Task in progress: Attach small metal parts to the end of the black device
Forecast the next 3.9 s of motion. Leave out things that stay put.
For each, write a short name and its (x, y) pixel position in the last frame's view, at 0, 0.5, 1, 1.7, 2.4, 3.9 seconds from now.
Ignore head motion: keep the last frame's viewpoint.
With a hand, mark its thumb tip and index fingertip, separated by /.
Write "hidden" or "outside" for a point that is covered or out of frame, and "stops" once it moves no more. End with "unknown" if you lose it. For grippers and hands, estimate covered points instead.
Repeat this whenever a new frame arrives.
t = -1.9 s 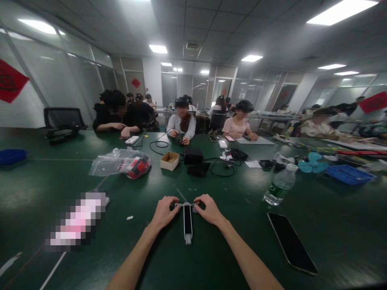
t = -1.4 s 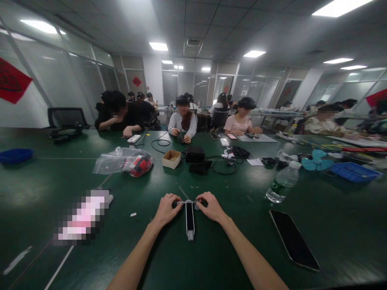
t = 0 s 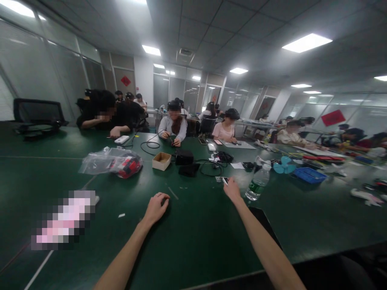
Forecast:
black device with white frame: (226, 182) (234, 179) (232, 178) (232, 177) stops
small silver metal part: (219, 179) (227, 177) stops
right hand: (226, 183)/(228, 180) (234, 181)/(233, 174) (232, 182)/(227, 175) (233, 182)/(229, 175) (234, 181)/(230, 174) (230, 178)/(227, 175)

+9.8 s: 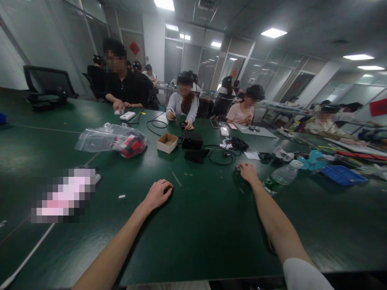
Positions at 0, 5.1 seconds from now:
right hand: (241, 167)/(239, 167) (250, 170)/(249, 168)

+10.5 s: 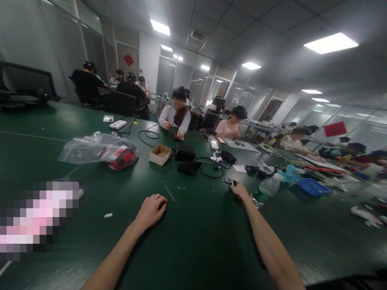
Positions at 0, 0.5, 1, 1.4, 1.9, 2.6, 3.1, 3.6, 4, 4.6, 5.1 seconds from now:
black device with white frame: hidden (236, 186) (236, 190) (235, 190) (236, 192) (242, 193) (234, 194) (235, 195) (212, 203) (172, 229) (172, 226)

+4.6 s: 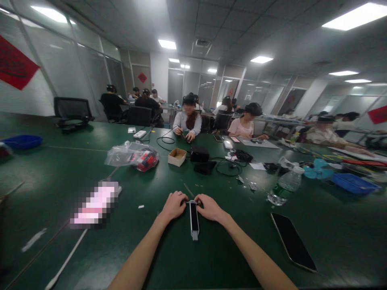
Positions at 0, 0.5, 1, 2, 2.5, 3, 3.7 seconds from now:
black device with white frame: (194, 218) (194, 216) (194, 213) stops
left hand: (185, 202)/(189, 202) (189, 201)/(190, 201) (189, 197)/(188, 201) (178, 191)/(176, 186) (116, 194)/(96, 191) (123, 182)/(96, 171) (197, 195)/(195, 194)
right hand: (198, 205)/(196, 203) (199, 200)/(197, 203) (198, 199)/(195, 201) (199, 200)/(198, 201) (200, 199)/(198, 201) (200, 197)/(199, 199) (271, 186)/(299, 191)

